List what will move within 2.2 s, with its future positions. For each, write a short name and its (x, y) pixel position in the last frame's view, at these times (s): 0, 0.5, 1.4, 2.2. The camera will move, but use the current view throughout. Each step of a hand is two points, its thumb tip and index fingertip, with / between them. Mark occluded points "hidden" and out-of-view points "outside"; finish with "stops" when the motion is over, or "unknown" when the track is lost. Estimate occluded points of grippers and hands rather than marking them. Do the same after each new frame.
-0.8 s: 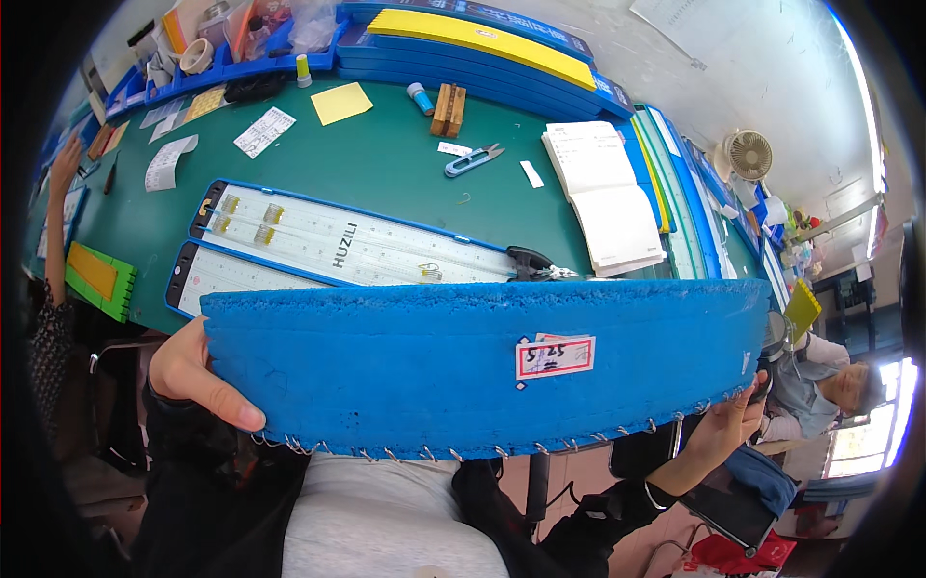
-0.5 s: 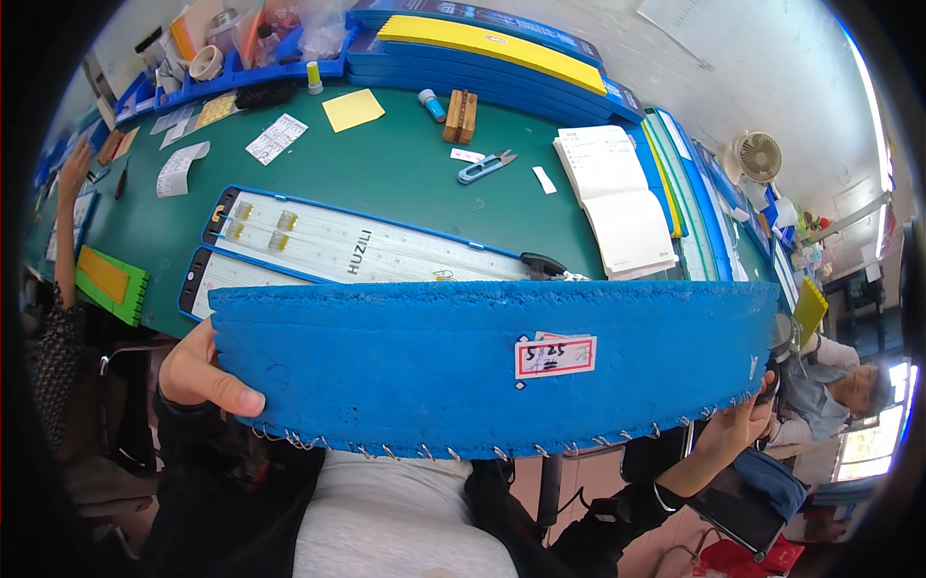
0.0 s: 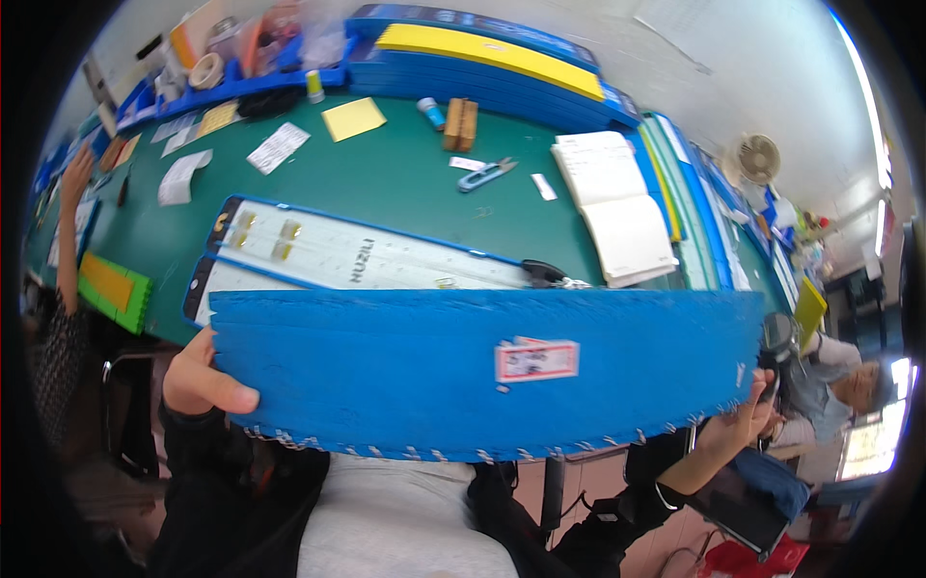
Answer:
blue foam board with fishing hooks: (485, 373) (464, 228) (436, 174) (410, 174)
digital thickness gauge: (776, 341) (784, 384) (751, 390) (752, 405)
left hand: (242, 403)/(278, 313) (216, 328)/(256, 305) (213, 339)/(222, 349) (197, 332)/(200, 340)
right hand: (757, 390)/(762, 367) (807, 462)/(761, 461) (781, 447)/(732, 469) (788, 475)/(730, 486)

